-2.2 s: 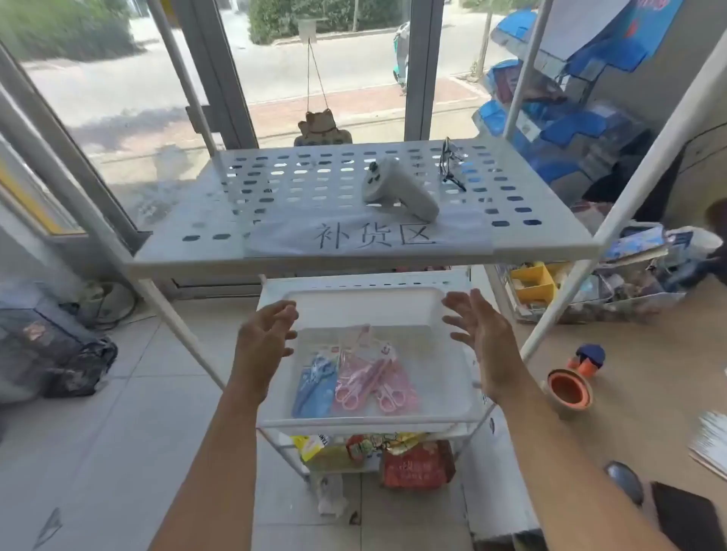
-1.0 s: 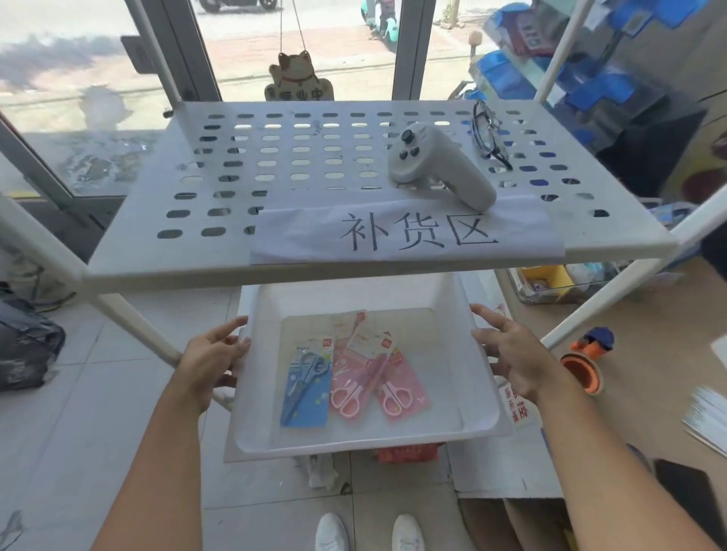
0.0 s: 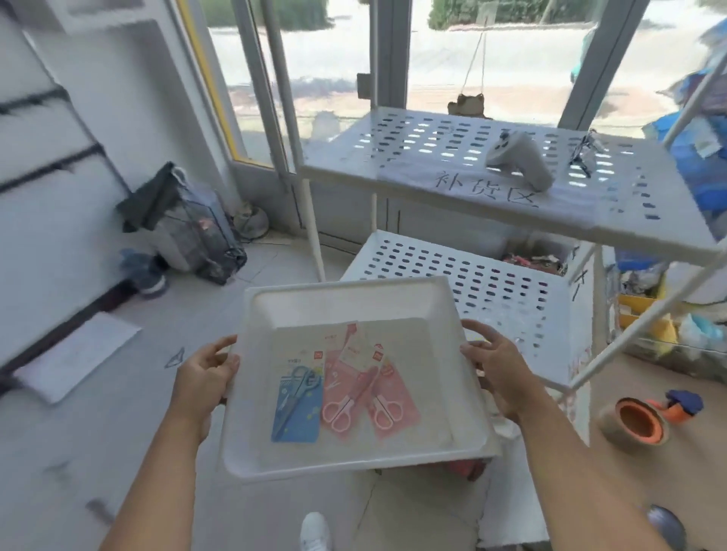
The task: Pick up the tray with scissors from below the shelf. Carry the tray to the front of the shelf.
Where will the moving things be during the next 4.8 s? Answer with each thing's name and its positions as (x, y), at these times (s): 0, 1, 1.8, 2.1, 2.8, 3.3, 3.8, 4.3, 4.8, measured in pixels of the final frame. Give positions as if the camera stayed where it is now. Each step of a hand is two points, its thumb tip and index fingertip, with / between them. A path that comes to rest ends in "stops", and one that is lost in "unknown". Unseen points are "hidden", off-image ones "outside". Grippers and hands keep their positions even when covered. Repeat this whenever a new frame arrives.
white plastic tray: (356, 378) outside outside outside outside outside outside outside outside
left hand: (236, 357)/(240, 336) outside unknown
right hand: (464, 348)/(456, 325) outside outside outside outside outside outside outside outside

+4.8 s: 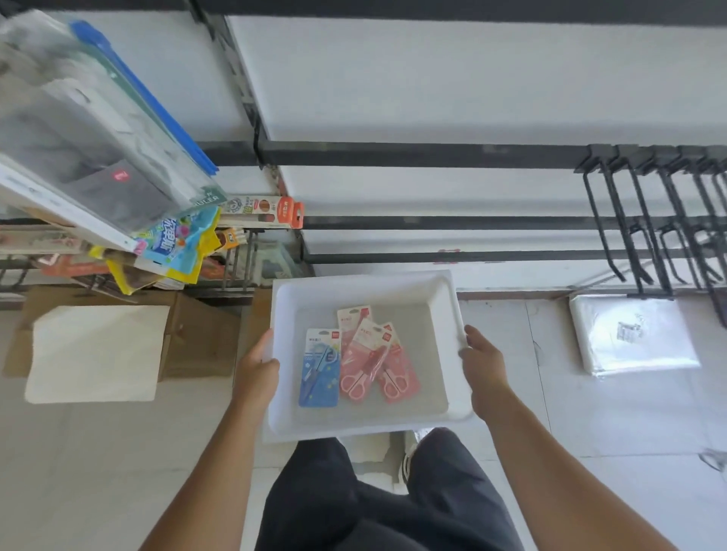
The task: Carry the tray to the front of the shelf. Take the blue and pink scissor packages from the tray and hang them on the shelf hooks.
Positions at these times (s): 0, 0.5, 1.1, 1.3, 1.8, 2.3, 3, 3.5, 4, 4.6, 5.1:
blue scissors package: (320, 368) (320, 368) (330, 362) (330, 365) (329, 358) (330, 324) (345, 37) hidden hidden hidden hidden
pink scissors package: (366, 360) (366, 360) (365, 364) (367, 365) (369, 353) (405, 307) (595, 43) hidden hidden hidden hidden
left hand: (271, 364)/(272, 328) (307, 348)/(310, 338) (346, 357)/(316, 327) (346, 355)/(312, 314) (321, 341)/(318, 335) (323, 322)/(324, 309) unknown
right hand: (467, 359)/(465, 329) (415, 339)/(404, 331) (384, 348)/(381, 340) (383, 348)/(393, 349) (361, 368)/(383, 355) (408, 331)/(406, 326) outside unknown

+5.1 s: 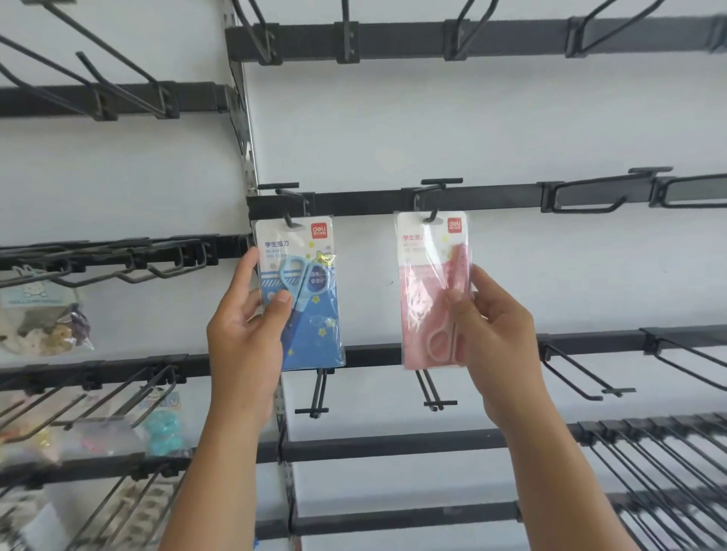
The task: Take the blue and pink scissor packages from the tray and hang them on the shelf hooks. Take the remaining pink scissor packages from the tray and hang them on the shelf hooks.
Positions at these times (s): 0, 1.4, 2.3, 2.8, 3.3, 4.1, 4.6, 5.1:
pink scissors package: (434, 290) (415, 283) stops
left hand: (285, 292)/(260, 247) (284, 523)/(290, 502) outside outside outside outside outside outside
right hand: (453, 285)/(442, 262) (384, 512)/(363, 491) outside outside outside outside outside outside

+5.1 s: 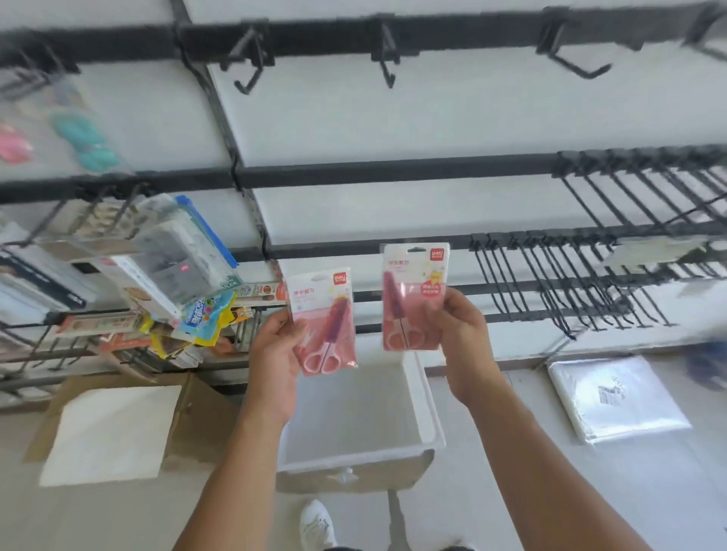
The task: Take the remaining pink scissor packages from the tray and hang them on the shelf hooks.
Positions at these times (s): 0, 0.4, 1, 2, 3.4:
pink scissors package: (323, 322) (483, 293) outside outside outside
pink scissors package: (413, 296) (598, 253) outside outside outside
left hand: (310, 326)/(310, 308) (447, 293)/(441, 273) outside outside outside
right hand: (427, 303)/(420, 303) (644, 254)/(624, 257) outside outside outside

